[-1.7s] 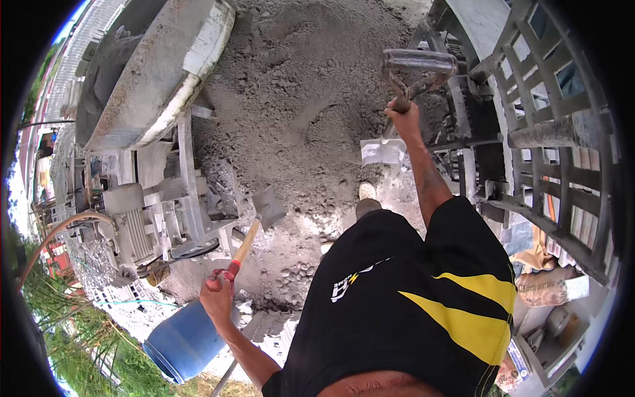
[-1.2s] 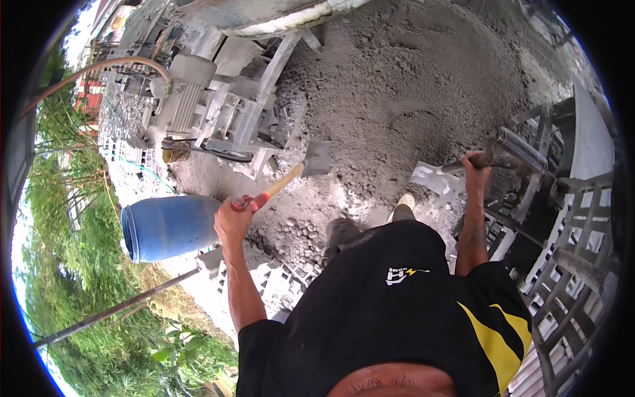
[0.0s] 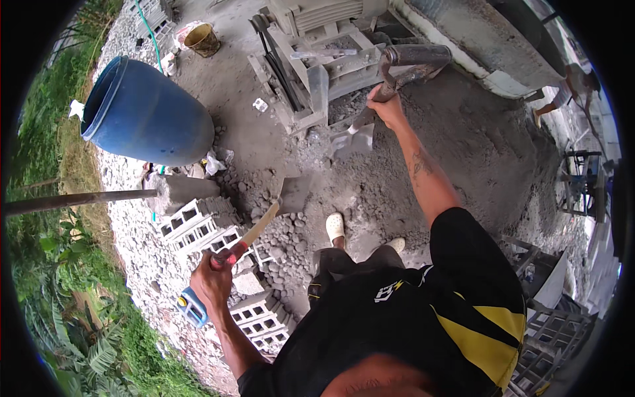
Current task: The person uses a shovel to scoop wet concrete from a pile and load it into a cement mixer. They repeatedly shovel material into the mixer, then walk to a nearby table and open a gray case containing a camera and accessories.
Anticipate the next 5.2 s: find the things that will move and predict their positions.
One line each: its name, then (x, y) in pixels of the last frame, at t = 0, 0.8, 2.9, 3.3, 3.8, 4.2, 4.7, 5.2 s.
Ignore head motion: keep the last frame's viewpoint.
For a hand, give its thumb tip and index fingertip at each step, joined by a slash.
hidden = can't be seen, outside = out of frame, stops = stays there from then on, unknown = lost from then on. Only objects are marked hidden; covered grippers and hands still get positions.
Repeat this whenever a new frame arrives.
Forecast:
wooden shovel with red D-handle: (258, 228) (279, 209) (490, 76) (480, 78) (459, 92) (458, 108) (419, 129) (429, 177)
dark rusty metal shovel: (377, 101) (343, 85) (332, 86) stops
left hand: (223, 261)/(218, 261) (251, 246)/(243, 252) (477, 64)/(473, 63) (465, 67)/(463, 67) (441, 99)/(440, 99) (443, 129)/(440, 129) (351, 146)/(345, 145) (335, 179)/(334, 183)
right hand: (367, 101)/(371, 97) (351, 92)/(360, 89) (473, 76)/(470, 79) (466, 76)/(457, 82) (445, 99)/(439, 109) (457, 109)/(452, 116) (413, 126)/(412, 129) (429, 168)/(427, 171)

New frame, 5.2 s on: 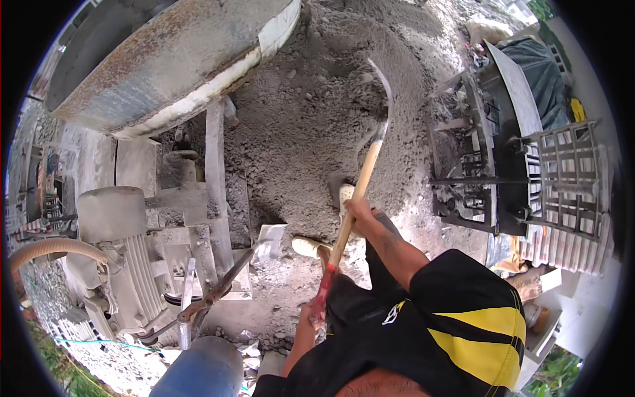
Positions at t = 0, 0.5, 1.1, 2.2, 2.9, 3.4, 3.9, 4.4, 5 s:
wooden shovel with red D-handle: (354, 203) (353, 225) (281, 119) (260, 66) (274, 119) (329, 112) (428, 165) (458, 250) (446, 280)
left hand: (317, 301)/(320, 304) (291, 340)/(277, 332) (195, 127)/(197, 136) (234, 81)/(227, 79) (266, 159)/(258, 155) (344, 131)/(343, 133) (453, 193)/(452, 194) (473, 271)/(468, 273) (482, 329)/(477, 328)
right hand: (346, 202)/(347, 204) (341, 233)/(341, 236) (270, 109)/(273, 114) (257, 84)/(261, 87) (271, 135)/(281, 146) (330, 114)/(333, 132) (430, 170)/(411, 180) (467, 270)/(450, 281) (416, 234)/(399, 250)

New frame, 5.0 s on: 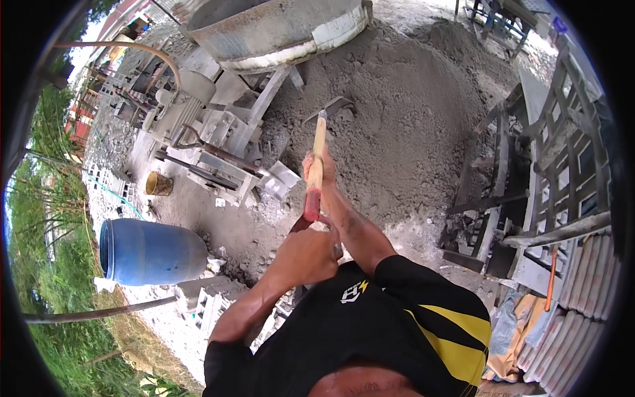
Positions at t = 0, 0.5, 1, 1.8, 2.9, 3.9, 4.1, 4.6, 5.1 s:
wooden shovel with red D-handle: (316, 167) (284, 90) (284, 46) (299, 58) (300, 76) (324, 94) (317, 104) (298, 110) (306, 130)
left hand: (331, 258)/(327, 254) (251, 93)/(248, 98) (268, 46)/(266, 49) (280, 64)/(278, 67) (289, 97)/(291, 95) (303, 101)/(306, 101) (296, 112)/(299, 112) (282, 145)/(285, 145) (267, 182)/(265, 186)
right hand: (329, 145)/(310, 151) (295, 83)/(297, 88) (289, 53)/(288, 52) (304, 71)/(305, 72) (389, 204)/(393, 208) (375, 293)/(377, 294) (385, 284)/(383, 285) (329, 149)/(331, 158) (310, 120)/(311, 123)

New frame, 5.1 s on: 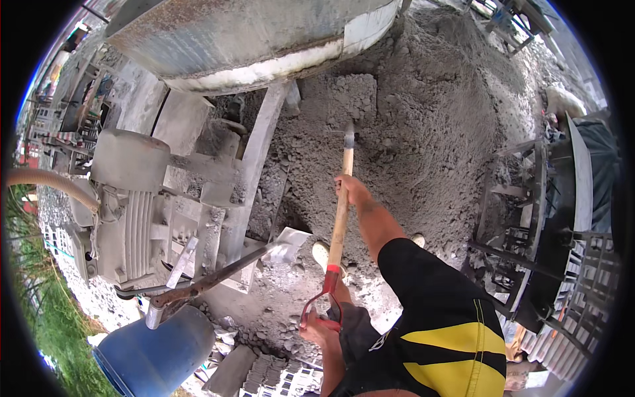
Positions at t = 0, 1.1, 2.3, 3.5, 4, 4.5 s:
wooden shovel with red D-handle: (342, 208) (383, 278) (339, 75) (326, 79) (341, 114) (368, 135)
left hand: (313, 311)/(311, 315) (289, 372)/(286, 367) (308, 91)/(293, 94) (300, 101)/(292, 95) (322, 167)/(322, 169) (378, 182)/(379, 183)
right hand: (334, 177)/(336, 181) (384, 286)/(382, 283) (329, 87)/(333, 93) (316, 88)/(320, 99) (332, 144)/(333, 155) (380, 158)/(377, 175)

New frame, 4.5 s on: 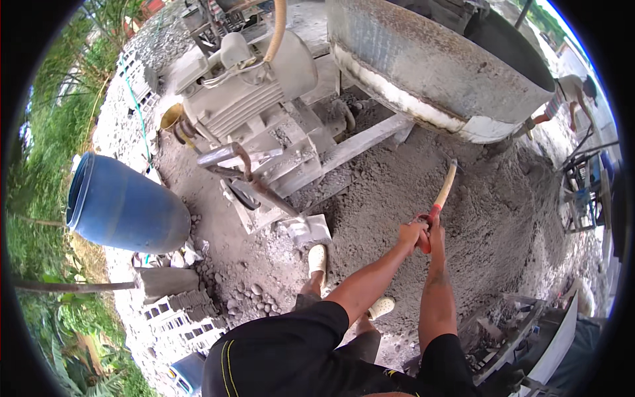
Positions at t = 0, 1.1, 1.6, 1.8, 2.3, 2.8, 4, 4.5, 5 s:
wooden shovel with red D-handle: (443, 194) (371, 216) (375, 234) (400, 249) (476, 342) outside outside outside outside
left hand: (427, 226)/(427, 228) (305, 242)/(299, 242) (271, 275)/(265, 275) (274, 285)/(264, 280) outside unknown
right hand: (438, 214)/(426, 226) (387, 201)/(387, 204) (382, 216)/(382, 220) (405, 227)/(403, 234) (479, 279)/(467, 275) (420, 390)/(390, 374) outside outside (374, 386)/(365, 385)

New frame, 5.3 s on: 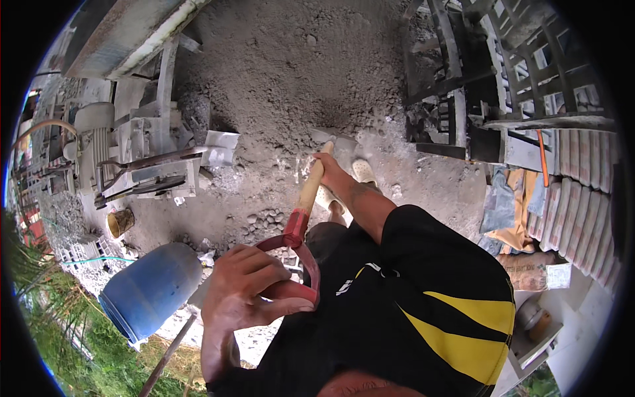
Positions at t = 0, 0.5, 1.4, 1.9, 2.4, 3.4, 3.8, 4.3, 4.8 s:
wooden shovel with red D-handle: (312, 187) (374, 133) (353, 174) (287, 263) (297, 277) (329, 243) (297, 301) (288, 252) (298, 338)
left hand: (299, 296)/(292, 263) (339, 165)/(331, 164) (329, 227)/(322, 228) (278, 340)/(274, 336) (304, 352)/(296, 344) (331, 333)/(318, 328) (312, 373)/(291, 373) (309, 321)/(304, 321) outside
right hand: (316, 149)/(313, 156) (377, 120)/(374, 125) (352, 155)/(354, 160) (282, 253)/(297, 243) (291, 273)/(301, 260) (318, 240)/(326, 238) (291, 297)/(295, 298) (288, 245)/(294, 242) (298, 334)/(304, 332)

